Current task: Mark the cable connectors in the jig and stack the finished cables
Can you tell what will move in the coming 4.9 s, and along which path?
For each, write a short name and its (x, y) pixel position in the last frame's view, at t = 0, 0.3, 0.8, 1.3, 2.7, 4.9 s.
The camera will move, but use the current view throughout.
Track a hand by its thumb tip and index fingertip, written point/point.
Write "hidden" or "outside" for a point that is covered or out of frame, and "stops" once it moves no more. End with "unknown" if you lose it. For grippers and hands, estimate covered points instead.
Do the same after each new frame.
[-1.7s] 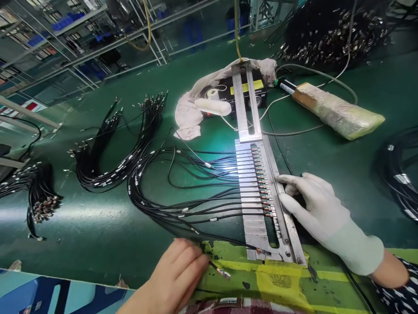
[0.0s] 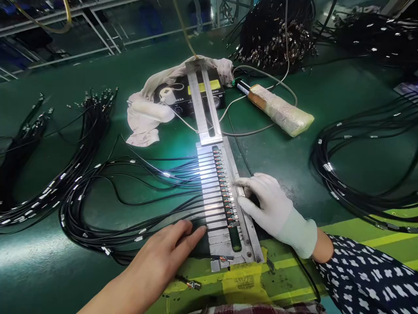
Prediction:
glue dispenser syringe with black tip: (243, 86) (243, 86) (243, 86) (243, 86) (243, 86) (305, 21)
tape-wrapped yellowish cover sleeve: (281, 111) (281, 111) (281, 111) (281, 111) (281, 111) (303, 148)
black cable with metal connector: (127, 263) (127, 263) (127, 263) (127, 263) (116, 287) hidden
left hand: (179, 245)/(204, 229) (188, 238)/(215, 226) (191, 265)/(208, 252) (205, 253)/(221, 238) (212, 259)/(227, 246) unknown
right hand: (242, 196)/(235, 186) (242, 196)/(235, 186) (242, 196)/(235, 188) (241, 195)/(234, 187) (250, 216)/(241, 203) (313, 114)/(281, 110)

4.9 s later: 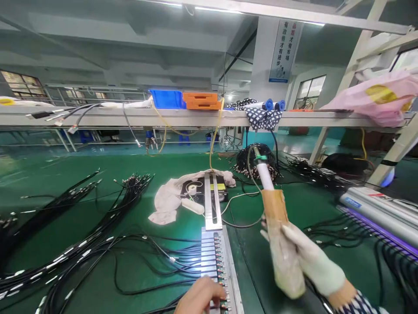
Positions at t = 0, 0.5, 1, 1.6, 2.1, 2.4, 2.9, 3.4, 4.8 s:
glue dispenser syringe with black tip: (266, 179) (310, 252) (290, 235) (273, 222) (247, 224) (241, 229) stops
tape-wrapped yellowish cover sleeve: (283, 244) (271, 297) (246, 210) (242, 201) stops
right hand: (277, 222)/(264, 215) (320, 231)/(290, 229) unknown

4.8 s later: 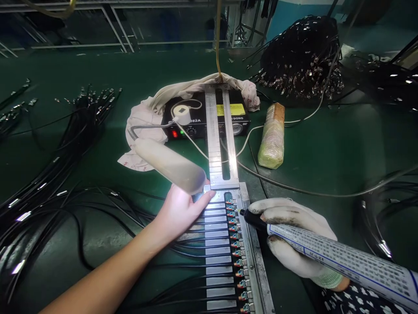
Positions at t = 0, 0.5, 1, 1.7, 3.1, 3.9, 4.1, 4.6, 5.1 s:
glue dispenser syringe with black tip: (327, 253) (326, 251) (326, 250) (327, 251) (333, 267) (338, 278) (339, 279) (340, 282) (339, 277)
right hand: (269, 231)/(263, 223) (269, 229)/(262, 222) (267, 231)/(262, 222) (268, 233)/(264, 222) (271, 241)/(265, 232) (272, 252)/(265, 240) (274, 252)/(268, 242) (274, 255)/(269, 244) (274, 252)/(268, 240)

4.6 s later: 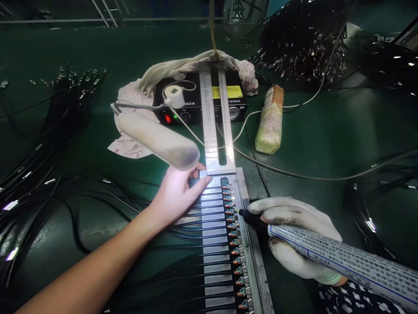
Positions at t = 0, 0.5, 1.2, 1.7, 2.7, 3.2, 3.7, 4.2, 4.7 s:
glue dispenser syringe with black tip: (330, 254) (329, 250) (334, 263) (336, 267) (337, 277) (339, 281) (337, 281) (337, 277) (347, 300)
right hand: (268, 234)/(264, 223) (268, 231)/(263, 220) (270, 242)/(265, 230) (272, 241)/(265, 232) (274, 249)/(266, 239) (277, 252)/(269, 244) (278, 253)/(270, 244) (274, 248)/(268, 238) (282, 269)/(274, 256)

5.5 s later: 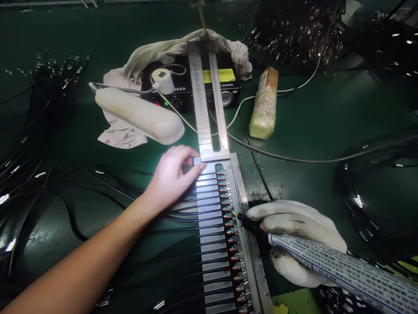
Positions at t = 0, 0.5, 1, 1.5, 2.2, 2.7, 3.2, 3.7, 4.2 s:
glue dispenser syringe with black tip: (331, 263) (330, 263) (327, 258) (330, 261) (337, 280) (337, 280) (334, 280) (332, 276) (329, 270)
right hand: (272, 243)/(264, 231) (271, 243)/(263, 231) (267, 240)/(261, 228) (268, 239)/(262, 228) (271, 254)/(265, 242) (273, 255)/(267, 242) (276, 259)/(268, 245) (274, 253)/(268, 243) (272, 252)/(267, 237)

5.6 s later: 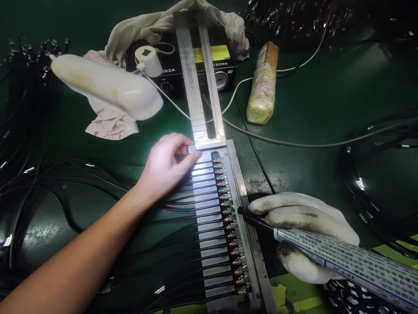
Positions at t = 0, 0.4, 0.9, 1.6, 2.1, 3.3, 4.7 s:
glue dispenser syringe with black tip: (333, 257) (330, 255) (332, 253) (338, 273) (340, 278) (335, 269) (350, 296)
right hand: (275, 243)/(266, 224) (270, 242)/(265, 224) (270, 239)/(265, 222) (272, 256)/(265, 234) (277, 265)/(269, 241) (273, 254)/(265, 232) (282, 283)/(274, 254)

